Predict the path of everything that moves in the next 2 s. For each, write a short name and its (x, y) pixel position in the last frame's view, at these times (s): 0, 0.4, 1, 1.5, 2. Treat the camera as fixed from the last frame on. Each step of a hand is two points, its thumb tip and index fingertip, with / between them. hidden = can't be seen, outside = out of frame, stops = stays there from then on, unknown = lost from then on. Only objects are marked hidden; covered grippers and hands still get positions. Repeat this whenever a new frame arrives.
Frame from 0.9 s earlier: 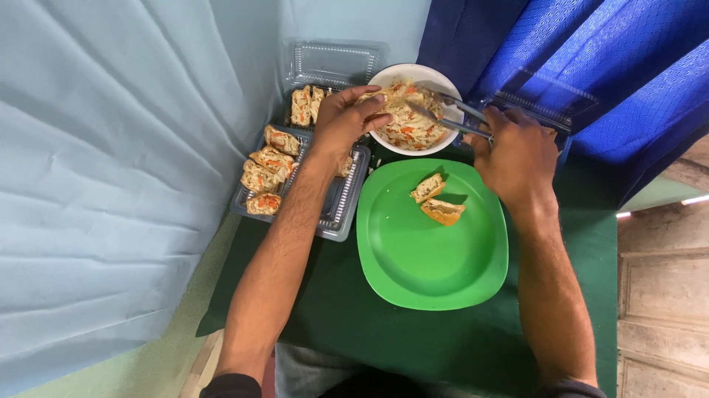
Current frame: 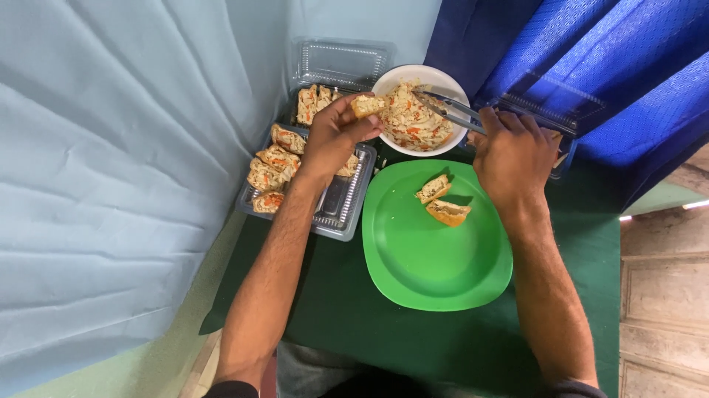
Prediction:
metal tongs: (456, 112) (455, 112) (454, 111) (455, 103) (429, 127)
right hand: (469, 133)/(482, 111) (473, 134)/(487, 110) (474, 135)/(485, 108) (478, 128)/(488, 105) (467, 150)/(470, 122)

